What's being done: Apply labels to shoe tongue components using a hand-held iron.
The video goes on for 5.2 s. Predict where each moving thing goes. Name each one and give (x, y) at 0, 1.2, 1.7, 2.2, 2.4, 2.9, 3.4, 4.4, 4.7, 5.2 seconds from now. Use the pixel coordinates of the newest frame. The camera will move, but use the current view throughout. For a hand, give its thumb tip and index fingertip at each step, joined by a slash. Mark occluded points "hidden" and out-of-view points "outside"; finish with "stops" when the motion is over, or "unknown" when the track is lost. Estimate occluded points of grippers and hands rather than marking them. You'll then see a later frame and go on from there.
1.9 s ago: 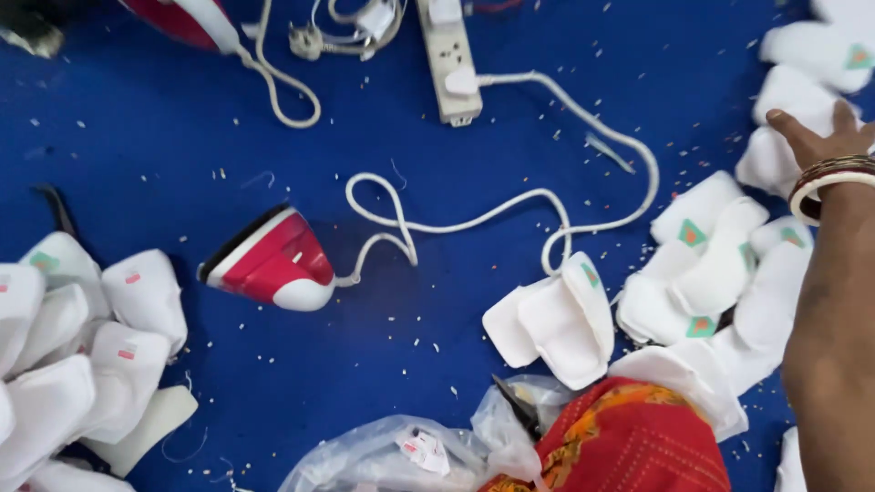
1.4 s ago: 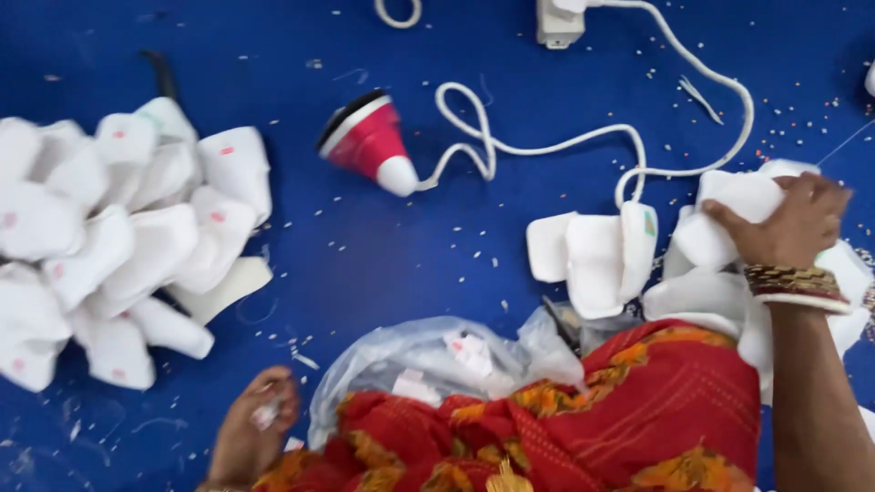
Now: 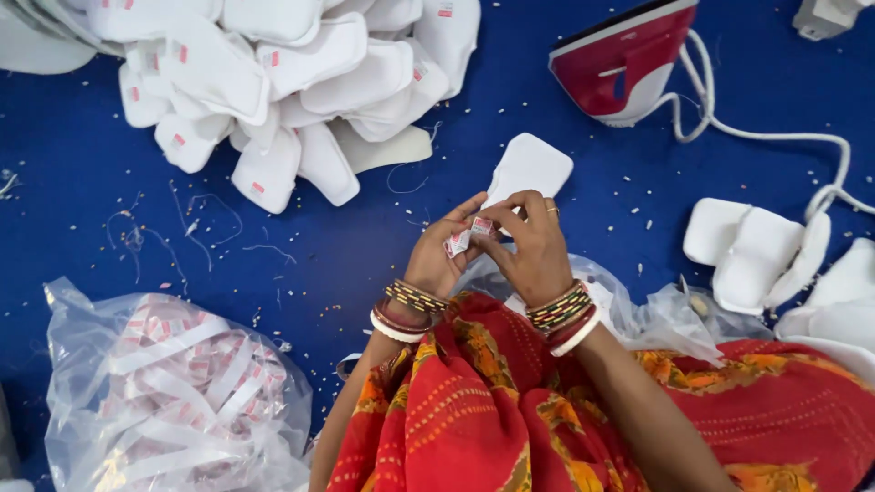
red and white iron: (622, 66) (622, 66) (622, 66) (612, 39) (592, 110) (560, 116) (537, 134) (623, 57) (634, 81) (616, 84)
white shoe tongue: (528, 175) (514, 180) (507, 177) (518, 175) (517, 172) (518, 177) (514, 187) (190, 131) (111, 144) (111, 144)
white shoe tongue: (756, 260) (756, 260) (756, 260) (756, 260) (756, 260) (756, 260) (756, 260) (756, 260) (756, 260) (731, 260)
bunch of small red and white labels: (459, 242) hidden hidden hidden hidden hidden hidden hidden (381, 240) (456, 245)
small red and white label: (483, 227) (539, 174) (525, 164) (531, 161) (531, 160) hidden hidden hidden hidden (102, 172)
left hand: (461, 224)/(482, 199) (522, 198)/(512, 186) (518, 197)/(522, 165) (520, 194)/(526, 164) (519, 193)/(525, 163) (513, 205)/(515, 189) (515, 205)/(486, 183) (258, 158)/(256, 152) (378, 216)/(387, 203) (457, 233)/(477, 216)
right hand: (479, 237)/(485, 216) (547, 172)/(528, 159) (526, 159)/(530, 148) (612, 66)/(626, 51) (568, 101)/(619, 88) (533, 123)/(579, 105) (512, 135)/(554, 120) (613, 93)/(643, 67) (610, 130)/(643, 105) (744, 237)/(753, 215)

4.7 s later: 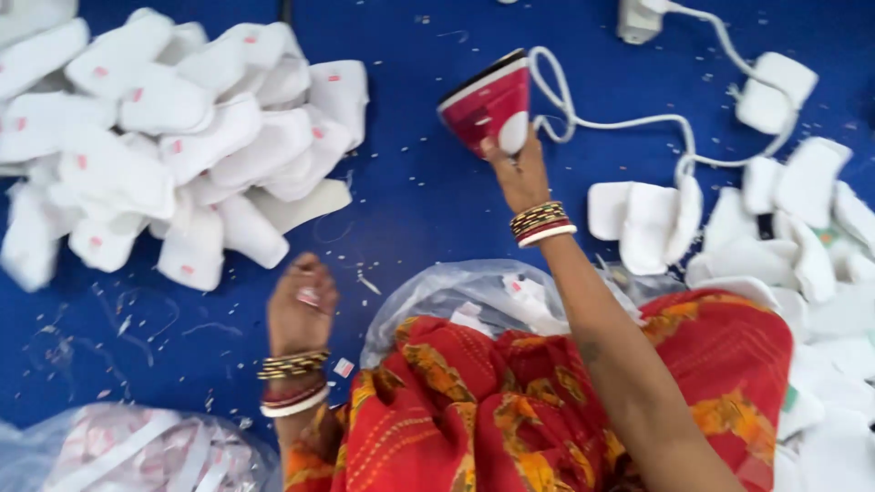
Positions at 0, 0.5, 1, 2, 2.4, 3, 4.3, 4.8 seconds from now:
red and white iron: (489, 107) (476, 112) (476, 112) (476, 112) (469, 99) (443, 171) (409, 148) (450, 100)
white shoe tongue: (648, 228) (615, 232) (412, 229) (419, 228) (424, 224) (414, 225) (418, 227) (120, 168)
bunch of small red and white labels: (309, 297) (381, 282) (378, 267) hidden hidden hidden hidden (232, 283)
small red and white label: hidden hidden hidden (430, 205) (430, 200) hidden (101, 127) (101, 127)
left hand: (300, 274)/(307, 260) (378, 270)/(395, 250) (386, 262)/(385, 231) (437, 246)/(428, 204) (438, 246)/(426, 200) (433, 241)/(422, 207) (419, 237)/(411, 240) (220, 251)/(230, 240)
right hand: (487, 149)/(507, 123) (621, 211)/(621, 191) (421, 236)/(412, 208) (441, 197)/(446, 192) (467, 128)/(489, 105) (414, 181)/(460, 169) (402, 157)/(444, 133) (455, 137)/(474, 107)

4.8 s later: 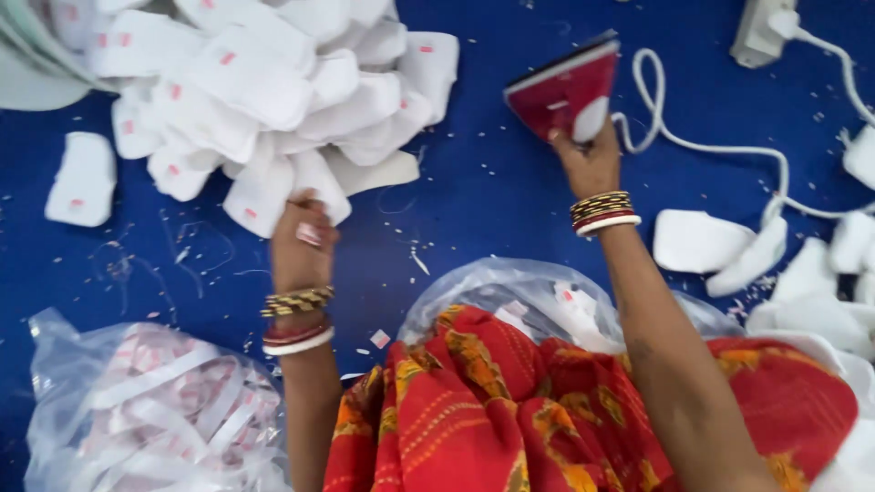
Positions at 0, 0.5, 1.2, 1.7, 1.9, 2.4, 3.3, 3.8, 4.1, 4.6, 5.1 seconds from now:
red and white iron: (567, 96) (565, 93) (565, 93) (565, 93) (565, 93) (565, 93) (565, 93) (565, 93) (566, 93) (546, 144) (524, 168)
white shoe tongue: (700, 242) (673, 222) (519, 201) (519, 201) (517, 201) (515, 201) (514, 198) (523, 202) (524, 205) (521, 201) (508, 213)
bunch of small red and white labels: (309, 235) (457, 251) (458, 254) hidden hidden hidden hidden hidden hidden hidden hidden
small red and white label: hidden hidden (471, 253) (520, 207) (529, 195) (530, 187) (525, 177) (526, 182) (530, 184) hidden hidden
left hand: (304, 202)/(314, 193) (448, 242)/(476, 219) (470, 247)/(481, 215) (492, 224)/(504, 230) (523, 215)/(524, 215) (520, 219)/(521, 205) (519, 220)/(524, 181) (518, 222)/(527, 181) (520, 222)/(530, 184) (520, 220)/(525, 189) (513, 222)/(482, 206)
right hand: (556, 135)/(582, 108) (675, 221)/(692, 205) (491, 259)/(485, 246) (532, 206)/(528, 199) (541, 190)/(528, 182) (540, 184)/(538, 178) (529, 176)/(532, 168) (558, 163)/(583, 149) (568, 105)/(590, 85) (527, 144)/(570, 128) (505, 166)/(548, 152)

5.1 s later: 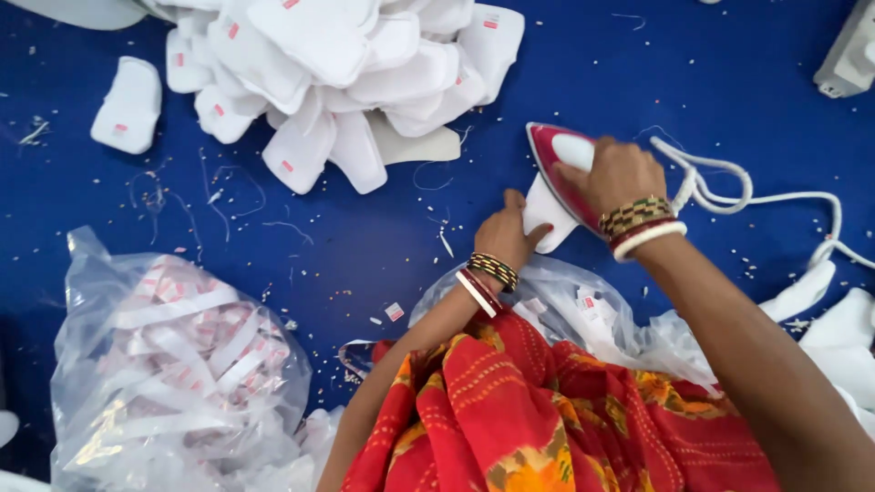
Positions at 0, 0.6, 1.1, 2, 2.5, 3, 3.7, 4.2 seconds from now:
red and white iron: (574, 171) (588, 186) (659, 110) (656, 129) stops
white shoe tongue: (550, 213) (554, 218) (312, 51) (307, 38) stops
white shoe tongue: hidden hidden hidden hidden (575, 227) (561, 199) (547, 201) (548, 206)
left hand: (549, 224)/(521, 204) (551, 231)/(522, 225) (322, 129)/(313, 118) (509, 227)/(518, 207) (498, 224)/(510, 192) (519, 227)/(534, 202) (553, 227)/(554, 204) (547, 235)/(558, 195)
right hand: (554, 166)/(600, 159) (564, 166)/(614, 168) (645, 139)/(678, 107) (820, 329)/(866, 309) (598, 227)/(626, 202) (539, 233)/(532, 218) (570, 196)/(572, 195) (609, 194)/(648, 198)

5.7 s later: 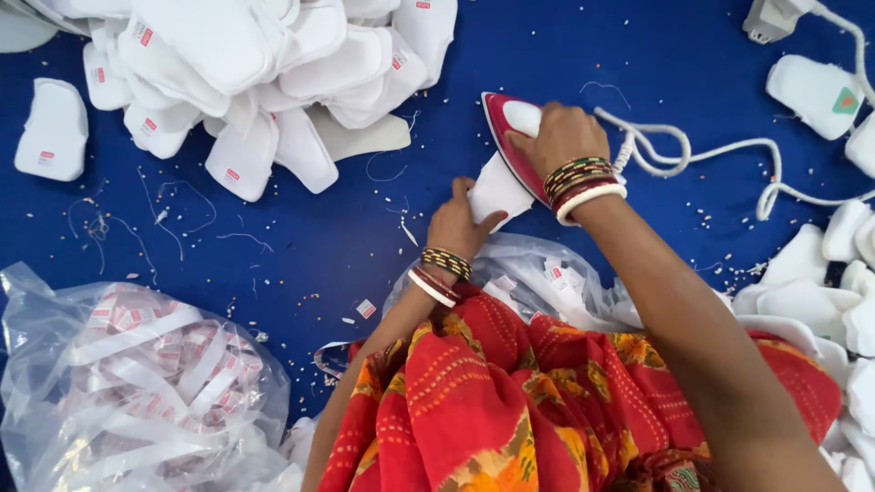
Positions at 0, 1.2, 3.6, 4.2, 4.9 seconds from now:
red and white iron: (526, 144) (591, 107) stops
white shoe tongue: (499, 191) (189, 54) stops
white shoe tongue with green logo: (815, 96) (815, 96) hidden (475, 188) (466, 185)
bunch of small red and white labels: hidden (256, 235) (419, 229) (410, 215) (430, 216)
left hand: (505, 214)/(468, 183) (244, 204)/(250, 196) (416, 228)/(429, 220) (417, 213)/(417, 213) (462, 211)/(456, 204)
right hand: (509, 141)/(552, 133) (624, 156)/(640, 125) unknown

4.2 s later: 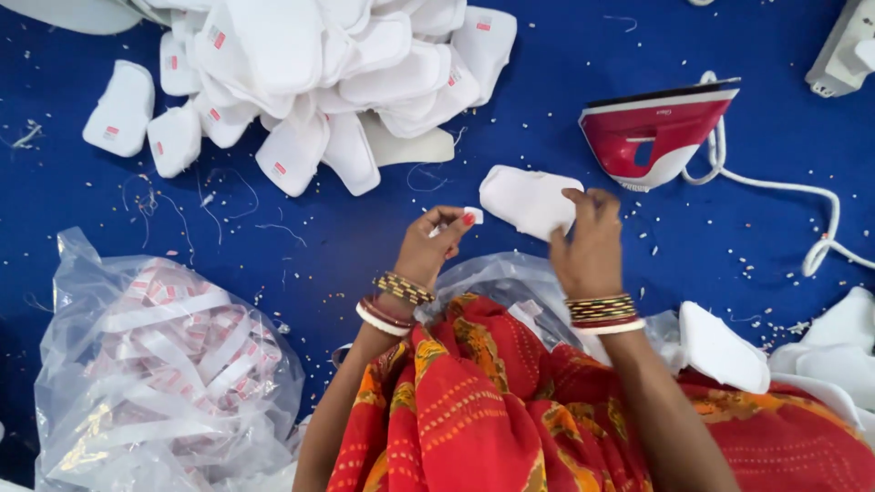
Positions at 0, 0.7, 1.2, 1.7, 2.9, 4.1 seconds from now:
red and white iron: (654, 135) (654, 135) (654, 135) (654, 135) (563, 198) (657, 99)
white shoe tongue with green logo: (530, 201) (521, 196) (512, 200) (515, 196) (508, 209) (268, 58)
bunch of small red and white labels: (462, 219) (482, 222) hidden hidden hidden (258, 146)
small red and white label: hidden (522, 215) (539, 194) (535, 186) hidden (260, 26)
left hand: (470, 218)/(469, 218) (515, 222)/(510, 214) (514, 222)/(521, 205) (514, 222)/(534, 187) (507, 232)/(498, 206) (291, 151)/(280, 141)
right hand: (560, 230)/(569, 191) (537, 214)/(529, 207) (543, 194)/(550, 181) (572, 198)/(597, 192) (532, 202)/(568, 195) (639, 121)/(672, 94)

